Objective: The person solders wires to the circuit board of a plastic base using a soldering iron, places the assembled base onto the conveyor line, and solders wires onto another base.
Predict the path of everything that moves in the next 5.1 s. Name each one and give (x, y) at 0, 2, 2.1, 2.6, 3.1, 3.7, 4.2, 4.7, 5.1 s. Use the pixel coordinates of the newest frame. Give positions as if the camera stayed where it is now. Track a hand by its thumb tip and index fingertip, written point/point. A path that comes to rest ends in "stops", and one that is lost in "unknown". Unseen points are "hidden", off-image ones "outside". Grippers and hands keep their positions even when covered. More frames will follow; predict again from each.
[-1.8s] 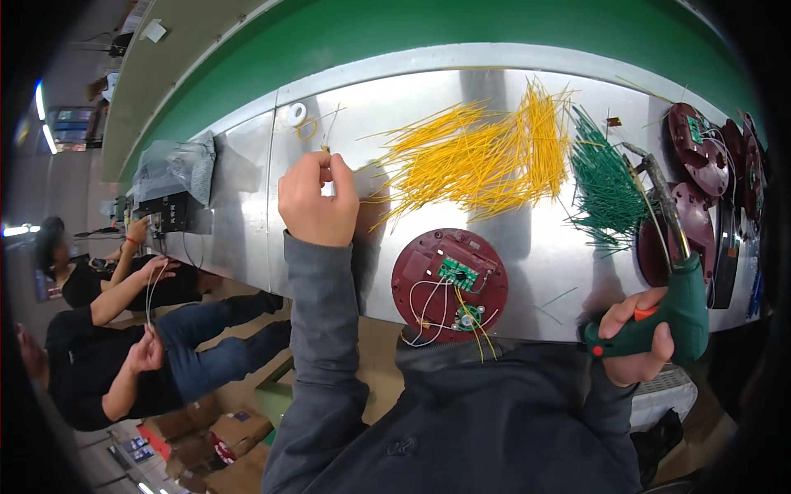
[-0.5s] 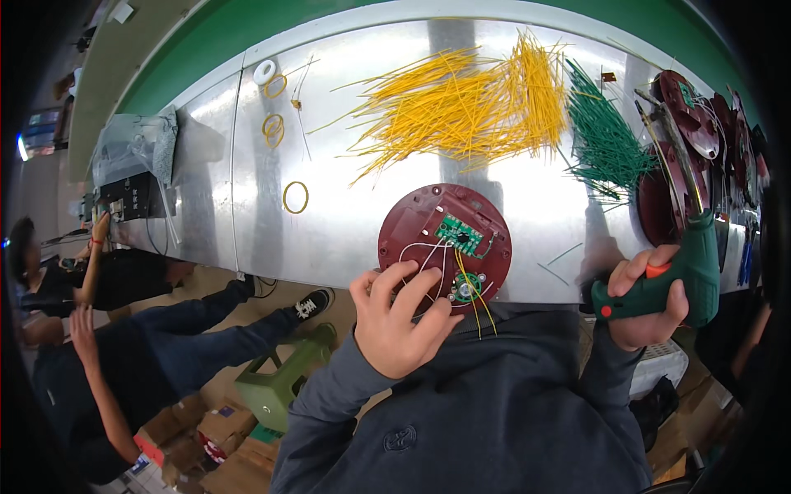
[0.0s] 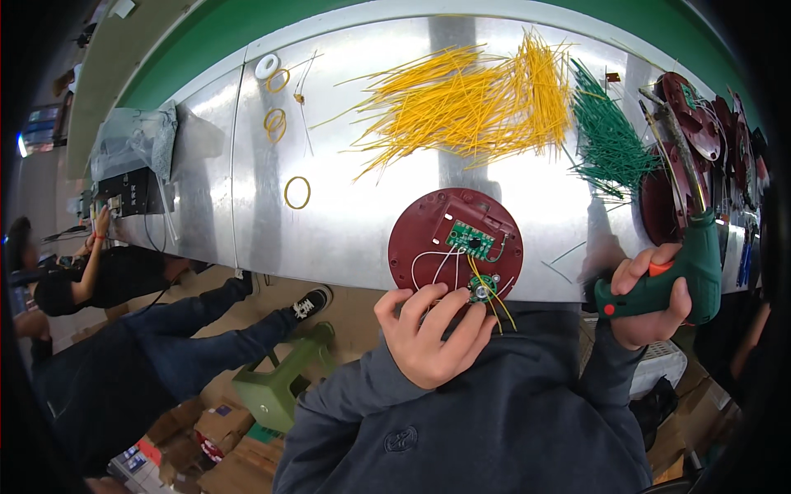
green soldering gun: (700, 245) (698, 247) (695, 245) (654, 269) (659, 262) (663, 256) (658, 260) (648, 267) (646, 267)
round maroon base with circuit board and wires: (455, 247) (444, 213) (444, 216) (446, 215) (443, 216) (440, 214) (448, 214) stops
left hand: (477, 317)/(478, 309) (470, 286)/(477, 282) (449, 292)/(453, 292) (425, 218)/(425, 208) (441, 232)/(429, 207) (444, 248)/(432, 227) (443, 222)/(432, 196) stops
right hand: (682, 283)/(662, 252) (681, 290)/(661, 256) (680, 295)/(658, 258) (640, 285)/(620, 295) (632, 290)/(643, 275) (674, 317)/(637, 273) (637, 293)/(649, 277) (613, 295)/(641, 279) (611, 297)/(642, 275)

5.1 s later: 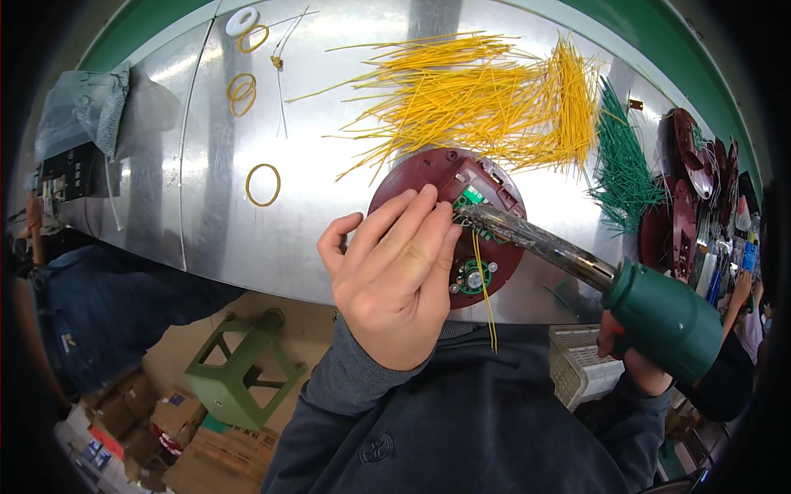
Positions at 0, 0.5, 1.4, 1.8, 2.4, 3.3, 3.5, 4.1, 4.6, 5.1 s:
green soldering gun: (635, 293) (644, 293) (662, 268) (678, 264) (678, 260) (679, 254) stops
round maroon base with circuit board and wires: (451, 227) (451, 228) (450, 230) (448, 234) (444, 236) (447, 245) (446, 244) (444, 242) stops
right hand: (600, 319)/(629, 298) (604, 323)/(632, 301) (648, 335)/(630, 302) (663, 313)/(640, 284) (663, 305)/(638, 277) (665, 297)/(639, 272) stops

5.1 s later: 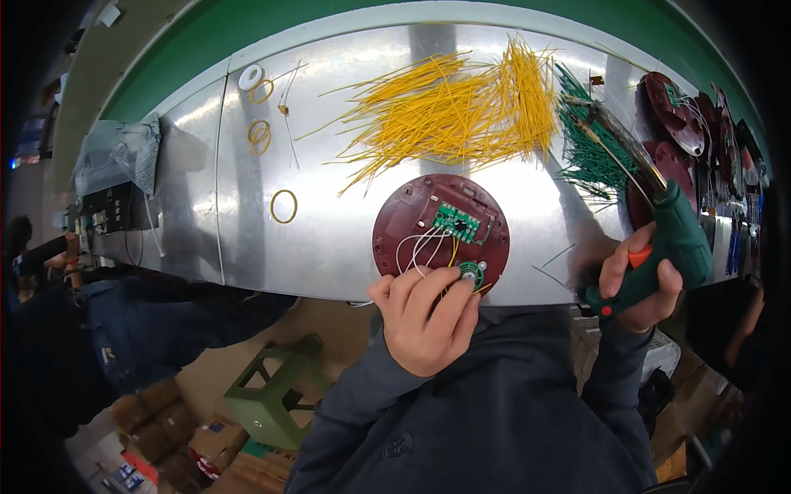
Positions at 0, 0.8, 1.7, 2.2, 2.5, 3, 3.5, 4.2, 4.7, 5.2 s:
green soldering gun: (674, 211) (672, 211) (668, 214) (668, 214) (667, 212) (652, 252) (647, 290) (649, 294) (648, 299) (649, 304)
round maroon base with circuit board and wires: (441, 238) (451, 227) (454, 238) (462, 240) (461, 240) (467, 242) stops
left hand: (464, 299)/(470, 282) (454, 293)/(479, 258) (431, 238)/(414, 230) (445, 244)/(433, 238) (443, 246)/(438, 234) (450, 255)/(452, 246) (452, 261)/(450, 251) stops
right hand: (669, 262)/(638, 239) (664, 263)/(633, 238) (663, 265)/(630, 241) (663, 287)/(623, 243) (658, 282)/(624, 244) (656, 290)/(616, 266) (619, 320)/(630, 297) (612, 362)/(644, 306) (606, 343)/(645, 297) (610, 359)/(644, 318)

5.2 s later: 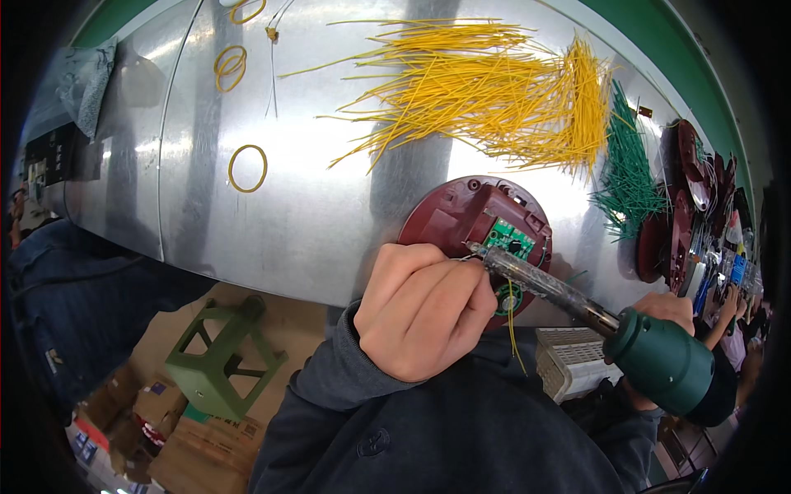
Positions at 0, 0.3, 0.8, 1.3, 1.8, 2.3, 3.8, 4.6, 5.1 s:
green soldering gun: (638, 342) (638, 342) (659, 338) (648, 342) (660, 339) (667, 329) (655, 336) (658, 341) (669, 334)
right hand: (595, 387)/(629, 353) (586, 379)/(622, 346) (620, 369)/(643, 342) (604, 362)/(626, 340) (609, 363)/(627, 346) (624, 370)/(629, 327) (636, 362)/(641, 334) (629, 330)/(635, 337) (633, 320)/(644, 326)

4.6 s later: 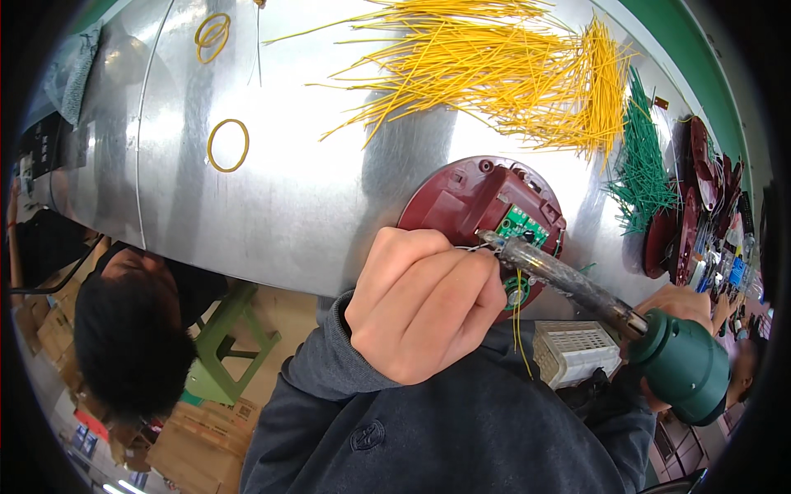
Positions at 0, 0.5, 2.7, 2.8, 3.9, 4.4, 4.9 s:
green soldering gun: (661, 341) (673, 336) (673, 338) (672, 338) (702, 307) (699, 275) (695, 275)
right hand: (633, 327)/(638, 334) (639, 318)/(648, 324) (641, 340)/(642, 328) (639, 344)/(641, 331) (673, 358)/(658, 318) (677, 324)/(654, 296) (675, 325)/(650, 295)

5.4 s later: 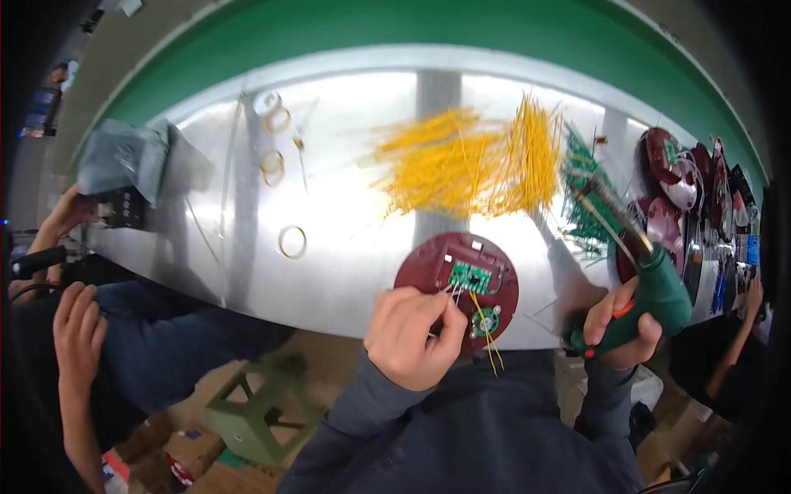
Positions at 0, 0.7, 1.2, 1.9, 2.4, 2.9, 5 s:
green soldering gun: (656, 272) (659, 262) (667, 276) (675, 285) (679, 284) (677, 281) (612, 385)
round maroon base with circuit board and wires: (457, 289) (471, 351) (471, 351) (454, 297) (461, 309) (464, 293) (448, 290)
right hand: (650, 318)/(623, 303) (646, 295)/(622, 283) (650, 307)/(629, 290) (659, 319)/(640, 294) (664, 318)/(643, 295) (662, 319)/(642, 292) (582, 406)/(592, 386)

